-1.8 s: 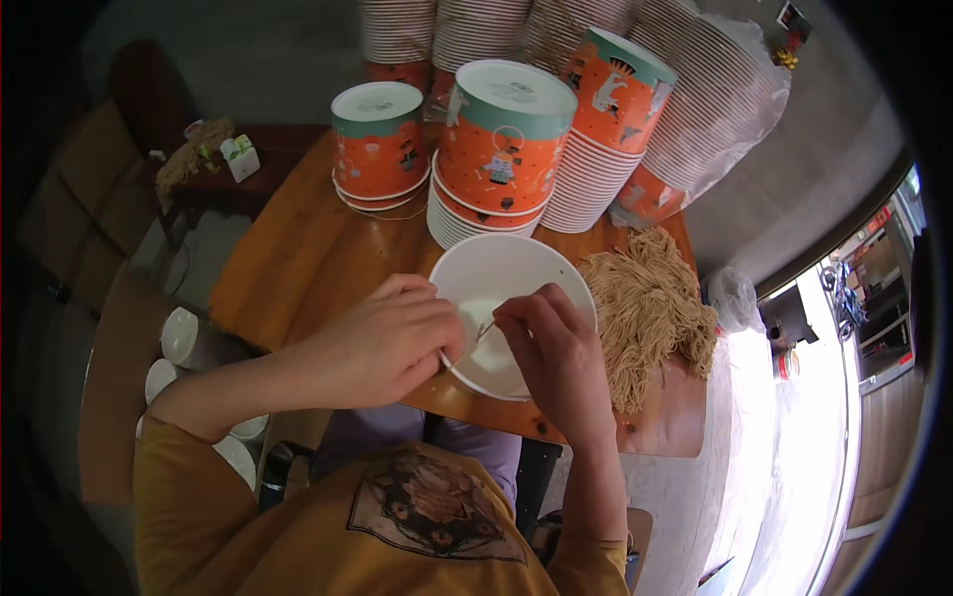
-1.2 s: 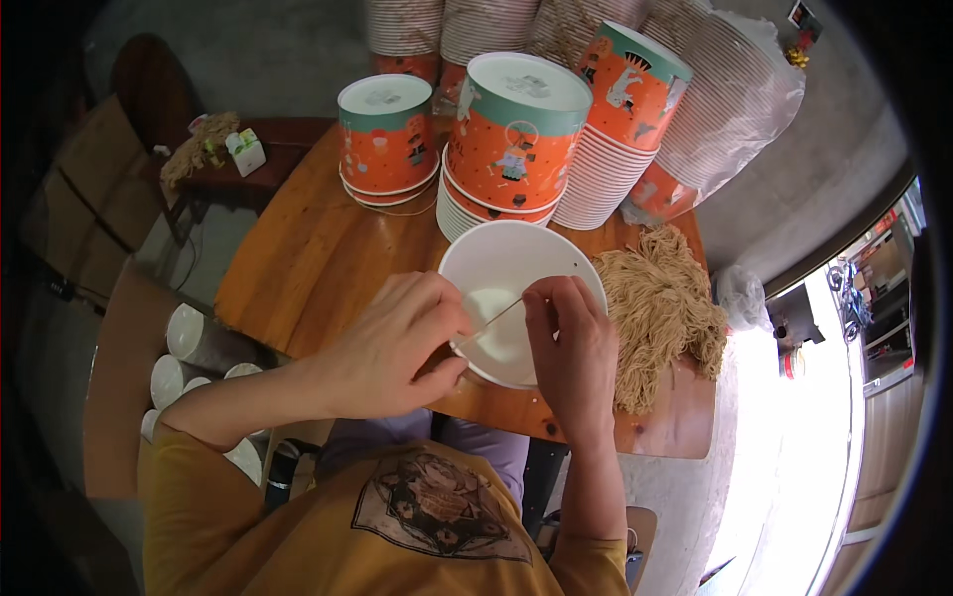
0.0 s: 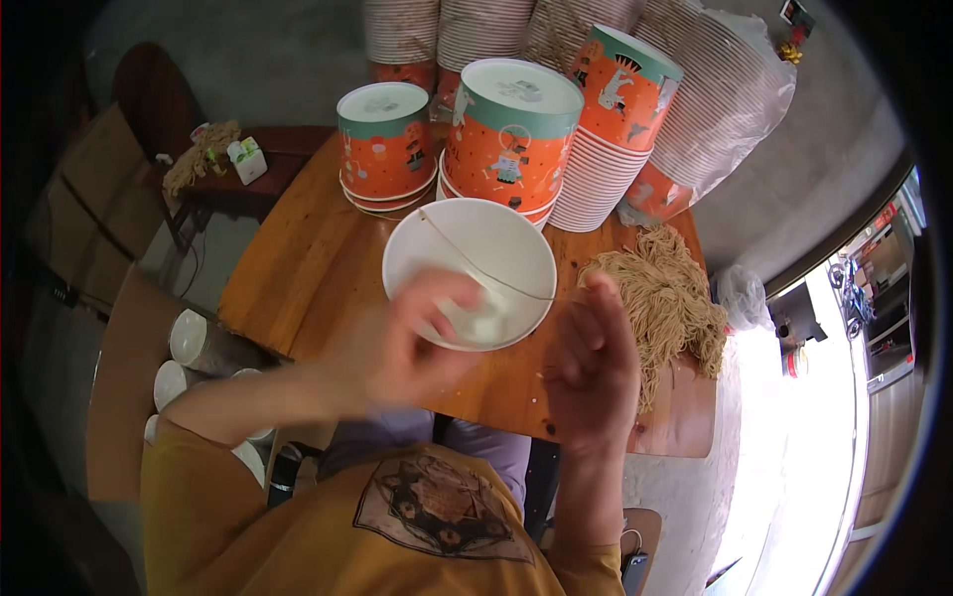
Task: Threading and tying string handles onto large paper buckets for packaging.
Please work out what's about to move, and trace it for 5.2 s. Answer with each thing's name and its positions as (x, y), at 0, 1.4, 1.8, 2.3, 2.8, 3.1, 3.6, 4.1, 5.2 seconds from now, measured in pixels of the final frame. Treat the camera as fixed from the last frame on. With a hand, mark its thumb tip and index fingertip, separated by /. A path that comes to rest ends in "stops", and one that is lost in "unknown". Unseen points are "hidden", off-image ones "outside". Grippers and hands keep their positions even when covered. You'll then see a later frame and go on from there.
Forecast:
orange and teal paper bucket: (469, 274) (484, 276) (484, 273) (480, 276) (479, 276) (476, 276) (477, 276) (479, 276) (491, 284)
piece of tan twine: (503, 283) (509, 288) (510, 288) (523, 292) (534, 294) (533, 293) (537, 294) (541, 294) (554, 315)
left hand: (463, 337)/(472, 282) (492, 348)/(505, 325) (491, 345)/(507, 323) (506, 325)/(506, 318) (513, 318)/(511, 308) (511, 327)/(514, 318) (506, 326)/(517, 316) (516, 327)/(510, 322) (538, 330)/(543, 330)
right hand: (613, 291)/(595, 277) (534, 364)/(546, 365) (526, 355)/(537, 358) (522, 349)/(533, 352) (537, 340)/(551, 333) (532, 346)/(549, 333) (531, 343)/(542, 349) (529, 344)/(543, 340) (559, 369)/(568, 359)

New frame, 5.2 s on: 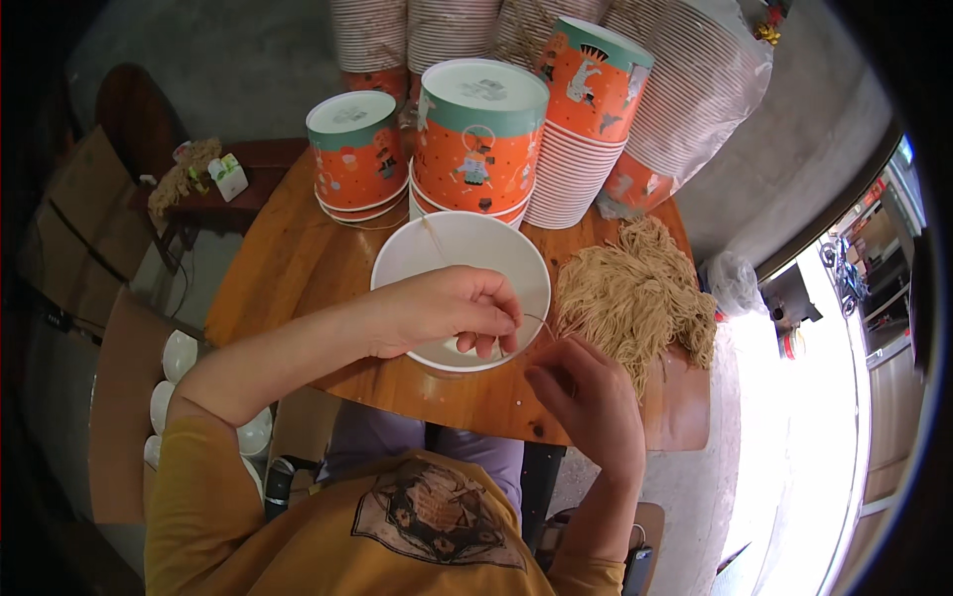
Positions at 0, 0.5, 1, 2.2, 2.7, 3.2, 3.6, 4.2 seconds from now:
orange and teal paper bucket: (460, 289) (472, 293) (464, 289) (482, 295) stops
piece of tan twine: (529, 316) (536, 319) (536, 314) (527, 338) (531, 339) (533, 342) (534, 341) (543, 341)
left hand: (512, 333)/(519, 332) (530, 363)/(527, 361) (533, 344)/(528, 353) (513, 351)/(526, 334) (511, 358)/(514, 349) (510, 358)/(506, 344) (512, 358)/(511, 343) (522, 361)/(530, 317)
right hand: (536, 371)/(545, 361) (550, 309)/(546, 305) (520, 367)/(535, 357) (520, 359)/(532, 350) (521, 359)/(532, 355) (520, 368)/(531, 362) (519, 370)/(530, 363) (533, 368)/(549, 356)

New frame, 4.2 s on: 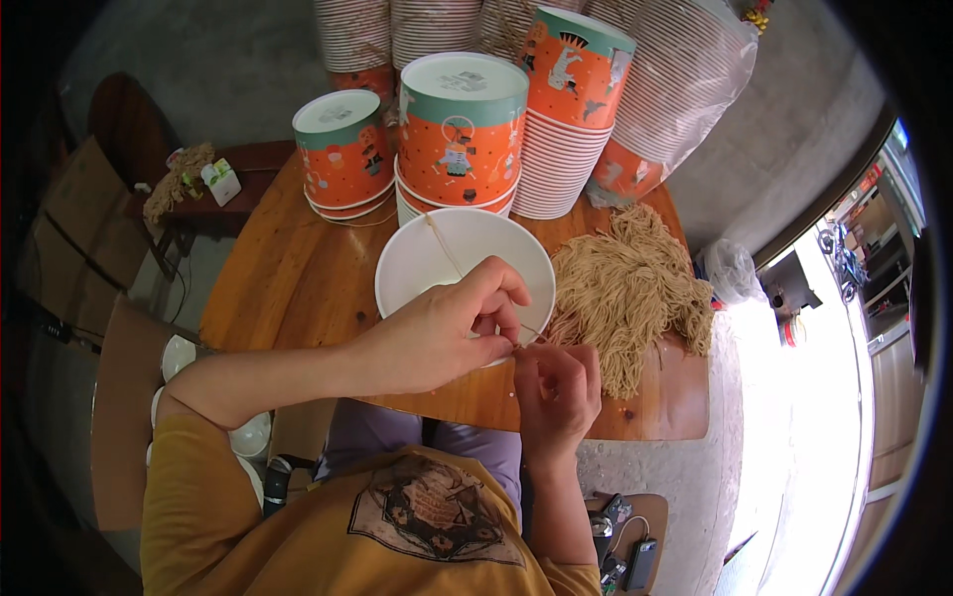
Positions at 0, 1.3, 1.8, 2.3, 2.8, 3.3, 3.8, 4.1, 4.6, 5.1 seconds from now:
piece of tan twine: (529, 329) (528, 324) (529, 327) (529, 328) (523, 323) (523, 327) (527, 344) (530, 330) (529, 338) (511, 314)
left hand: (508, 350)/(513, 305) (508, 351)/(513, 310) (500, 351)/(500, 342) (501, 355)/(496, 347) (493, 341)/(491, 332) (485, 343)/(491, 334) (505, 368)/(503, 358) (506, 371)/(501, 358) (494, 377)/(496, 362) (427, 378)/(443, 367)
right hand: (521, 357)/(535, 345) (522, 357)/(530, 346) (520, 372)/(531, 363) (505, 373)/(525, 346) (526, 377)/(534, 374) (525, 387)/(535, 376) (534, 380)/(545, 371) (526, 384)/(537, 366) (527, 380)/(535, 370) (536, 340)/(533, 321)

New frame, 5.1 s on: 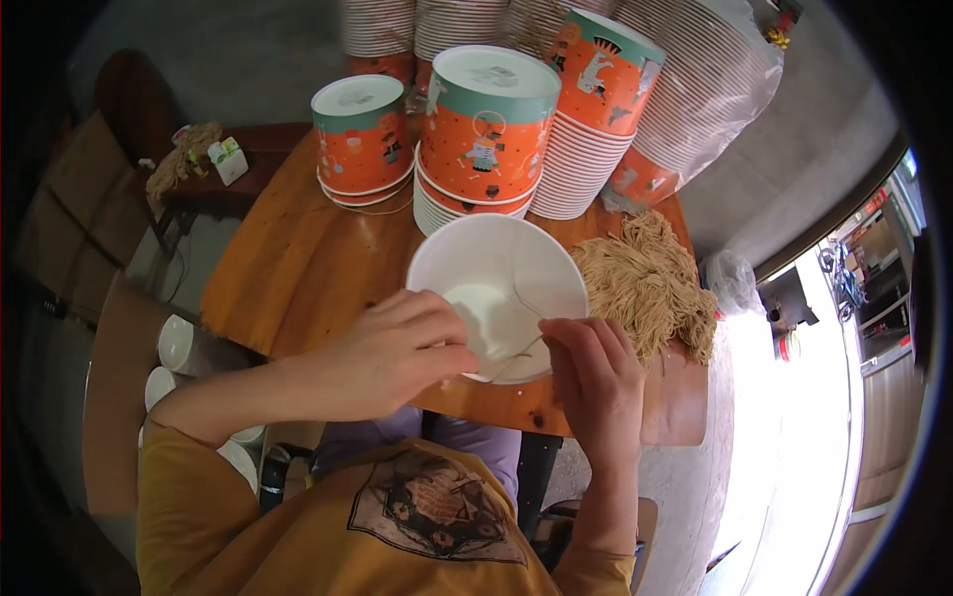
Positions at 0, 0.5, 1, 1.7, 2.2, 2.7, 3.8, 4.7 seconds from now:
orange and teal paper bucket: (496, 299) (496, 314) (497, 314) (475, 310) (352, 306) (357, 86) (362, 118) (362, 118)
orange and teal paper bucket: (487, 125) (487, 125) (487, 125) (487, 125) (487, 125) (487, 125) (514, 56) (468, 261)
piece of tan twine: (533, 314) (468, 318) (474, 319) (476, 309) (368, 304) hidden hidden hidden
left hand: (443, 374)/(461, 363) (456, 340)/(444, 327) (442, 343)/(438, 334) (442, 406)/(431, 376) (308, 283)/(312, 277) (190, 132)/(202, 121) (459, 196)/(413, 143) (480, 354)/(502, 324)
right hand: (555, 342)/(555, 323) (482, 313)/(488, 309) (499, 305)/(507, 307) (487, 298)/(497, 303) (420, 347)/(428, 316) (381, 127)/(372, 143) (557, 85)/(586, 58) (569, 353)/(570, 346)

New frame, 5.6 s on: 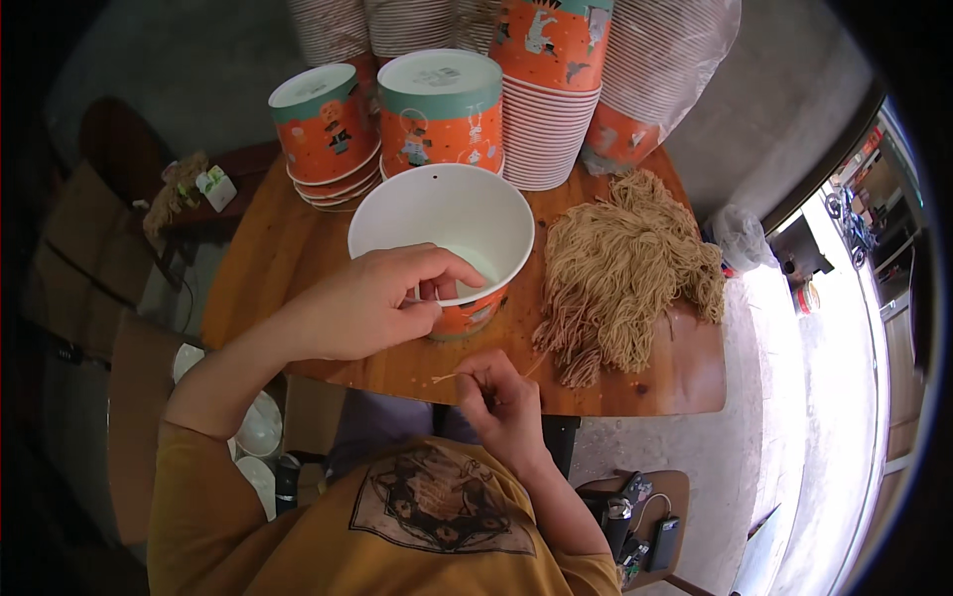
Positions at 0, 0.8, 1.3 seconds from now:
piece of tan twine: (474, 372) (486, 338) (457, 352)
left hand: (430, 314)/(471, 287) (419, 306)/(461, 269) (440, 325)/(472, 291)
right hand: (462, 380)/(465, 378) (488, 350)/(492, 339) (460, 377)/(462, 365)

